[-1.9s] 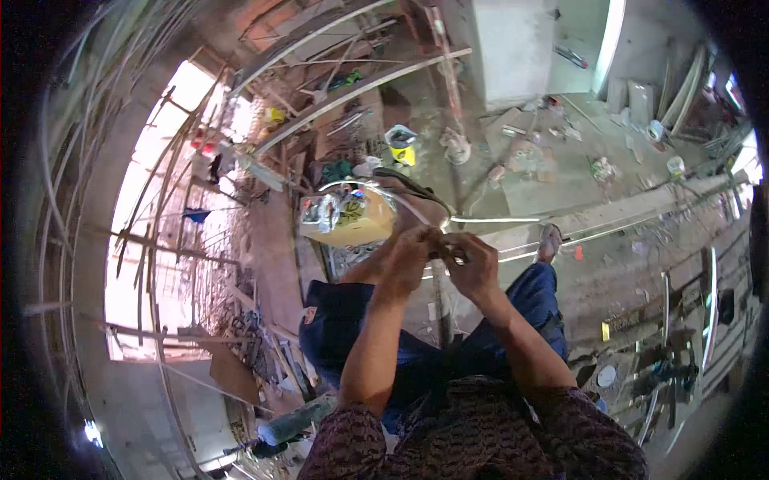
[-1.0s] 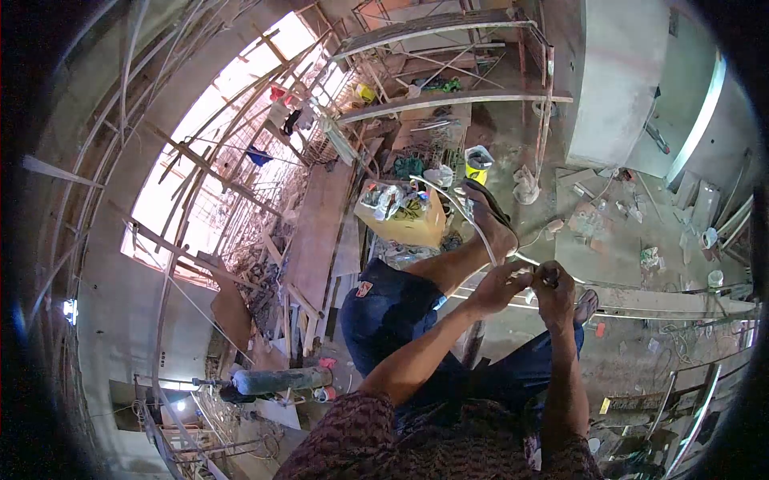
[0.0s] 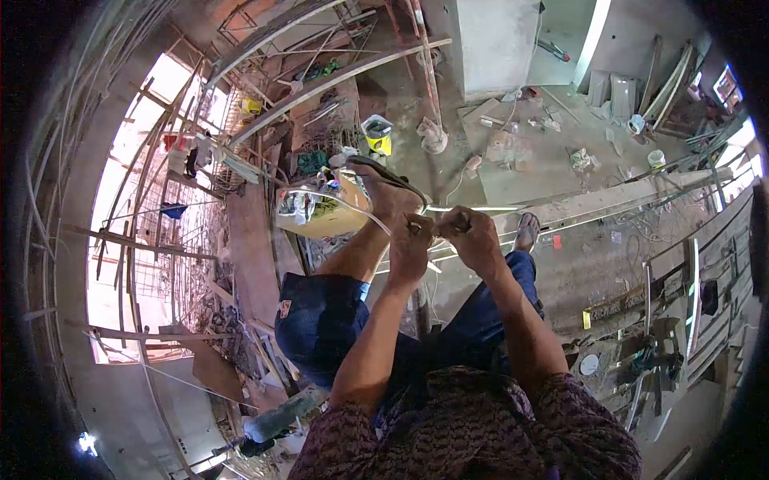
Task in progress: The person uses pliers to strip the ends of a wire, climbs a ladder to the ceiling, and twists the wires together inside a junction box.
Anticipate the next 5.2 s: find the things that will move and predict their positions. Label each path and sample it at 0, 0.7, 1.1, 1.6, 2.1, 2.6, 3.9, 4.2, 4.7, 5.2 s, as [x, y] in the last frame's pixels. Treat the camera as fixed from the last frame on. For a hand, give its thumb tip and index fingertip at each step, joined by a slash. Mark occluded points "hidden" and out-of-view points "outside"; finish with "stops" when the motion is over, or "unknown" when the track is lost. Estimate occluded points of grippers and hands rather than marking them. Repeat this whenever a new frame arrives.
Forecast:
white electrical cable: [361, 211] [365, 214] [392, 211] [386, 225] [383, 237] [378, 240] [368, 256] stops
yellow-handled pliers: [458, 224] [466, 235] [471, 237] [476, 243] [480, 239] [476, 251] [466, 255] [461, 316] [474, 254] [472, 214]
left hand: [430, 223]/[425, 223] [426, 229]/[425, 217] [450, 240]/[449, 231] [464, 237]/[455, 236] [467, 241]/[463, 240] [465, 239]/[456, 235] [429, 199]/[430, 200] [434, 198]/[435, 199] [431, 192]/[433, 191] [437, 195]/[437, 192]
right hand: [435, 227]/[440, 223] [462, 212]/[464, 218] [460, 217]/[459, 219] [472, 211]/[471, 215] [470, 228]/[460, 215] [470, 233]/[471, 231] [466, 235]/[456, 229] [455, 303]/[446, 303] [459, 275]/[458, 265] [480, 231]/[489, 189]

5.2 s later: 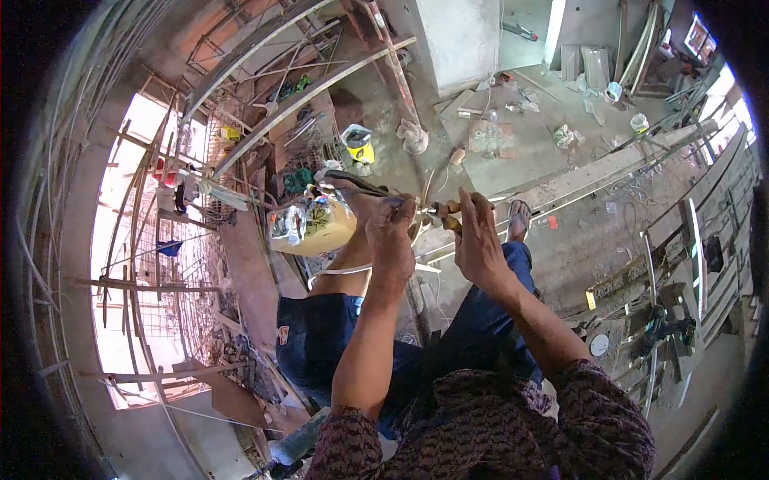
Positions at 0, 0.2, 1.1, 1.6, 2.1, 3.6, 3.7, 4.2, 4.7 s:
white electrical cable: [353, 270] [353, 269] [357, 275] [361, 275] [361, 274] [362, 266] stops
yellow-handled pliers: [451, 216] [446, 215] [451, 233] [462, 243] [457, 258] [448, 278] [449, 280] [478, 271] [475, 268]
left hand: [411, 203]/[411, 200] [410, 201]/[413, 199] [420, 215]/[422, 214] [429, 228]/[428, 230] [429, 235]/[427, 232] [432, 246]/[432, 246] [434, 247]/[431, 247] [443, 247]/[438, 235] [445, 255]/[445, 249]
right hand: [463, 231]/[463, 189] [462, 230]/[459, 187] [459, 235]/[458, 225] [451, 250]/[456, 251] [454, 275]/[455, 257] [435, 297]/[438, 282] [437, 296]/[439, 287] [468, 284]/[462, 272] [467, 284]/[462, 273]

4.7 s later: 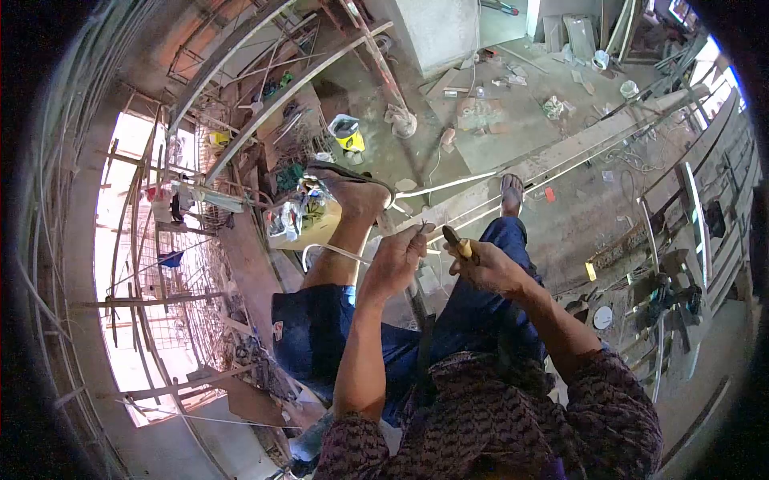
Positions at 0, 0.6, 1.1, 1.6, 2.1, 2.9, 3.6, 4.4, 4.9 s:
yellow-handled pliers: [461, 247] [453, 245] [446, 242] [441, 243] [440, 245] [449, 249] [450, 264] [448, 252] [451, 251]
left hand: [427, 236]/[429, 230] [421, 244]/[421, 248] [416, 247]/[412, 255] [412, 237]/[407, 245] [413, 239]/[412, 246] [420, 248]/[421, 248] [411, 242]/[413, 243] [421, 239]/[421, 247] [422, 240]/[424, 249]
right hand: [455, 264]/[449, 253] [458, 269]/[444, 237] [450, 260]/[431, 230] [443, 251]/[441, 232] [438, 261]/[434, 230] [434, 268]/[440, 250] [444, 287]/[438, 274] [450, 267]/[445, 245] [454, 265]/[450, 245]

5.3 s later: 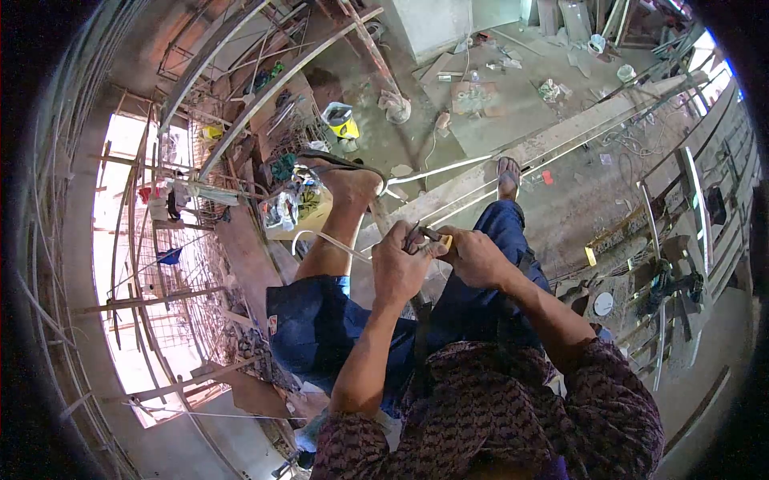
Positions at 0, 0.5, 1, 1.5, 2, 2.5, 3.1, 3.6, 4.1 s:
yellow-handled pliers: [443, 240] [448, 242] [447, 237] [444, 235] [472, 220] [448, 240] [438, 238] stops
left hand: [446, 246]/[421, 241] [440, 240]/[414, 246] [433, 233]/[432, 244] [452, 240]/[421, 247] [418, 222]/[408, 230] [410, 231]/[417, 238] [411, 231]/[416, 242] [430, 236]/[421, 245] [457, 240]/[417, 256]
right hand: [444, 256]/[438, 234] [441, 258]/[446, 250] [451, 251]/[447, 232] [448, 249]/[446, 240] [461, 235]/[460, 230] [445, 257]/[441, 236] [441, 253]/[431, 227] [449, 257]/[435, 228] [440, 252]/[433, 239]

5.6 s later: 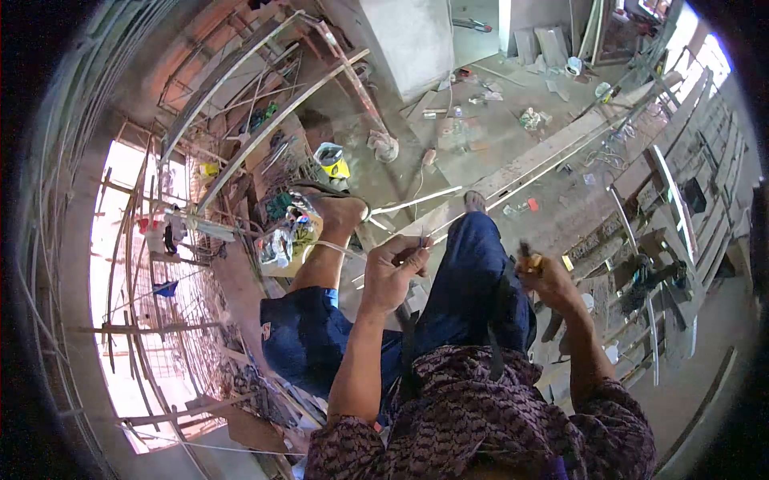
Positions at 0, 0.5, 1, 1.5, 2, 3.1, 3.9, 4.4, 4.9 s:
white electrical cable: [341, 248] [359, 243] [367, 241] [366, 243] [367, 239] [388, 239] [282, 255] hidden hidden
yellow-handled pliers: [530, 264] [469, 249] [469, 248] [468, 256] [475, 254] [458, 264] hidden hidden hidden
left hand: [426, 250]/[430, 244] [439, 250]/[443, 243] [446, 251]/[450, 246] [444, 252]/[445, 252] [440, 259]/[442, 256] [449, 276]/[449, 275] [346, 267]/[346, 253] [300, 265]/[291, 281] [238, 265]/[229, 266]
right hand: [519, 271]/[519, 262] [465, 263]/[460, 235] [465, 259]/[462, 238] [464, 264]/[468, 253] [464, 267]/[466, 259] [455, 274]/[460, 257] [599, 301]/[611, 288] [488, 303]/[485, 280] [559, 281]/[553, 274]

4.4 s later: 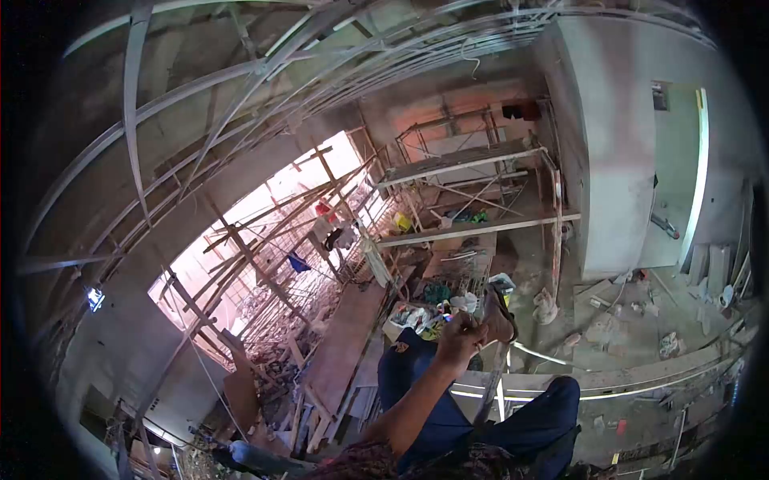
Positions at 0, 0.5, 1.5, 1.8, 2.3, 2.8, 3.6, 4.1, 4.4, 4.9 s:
white electrical cable: hidden hidden [454, 253] [555, 291] [504, 216] [566, 98] [501, 22] outside outside outside
yellow-handled pliers: hidden hidden [598, 341] [548, 261] [516, 192] [593, 89] outside outside outside outside
left hand: [486, 323]/[474, 328] [455, 295]/[450, 291] [428, 206]/[427, 208] [524, 236]/[520, 237] [441, 102]/[426, 92] outside outside stops
right hand: [554, 435]/[562, 423] [602, 465]/[601, 461] [596, 334]/[594, 327] [538, 266]/[538, 250] [507, 186]/[508, 186] [578, 82]/[584, 80] outside outside outside outside

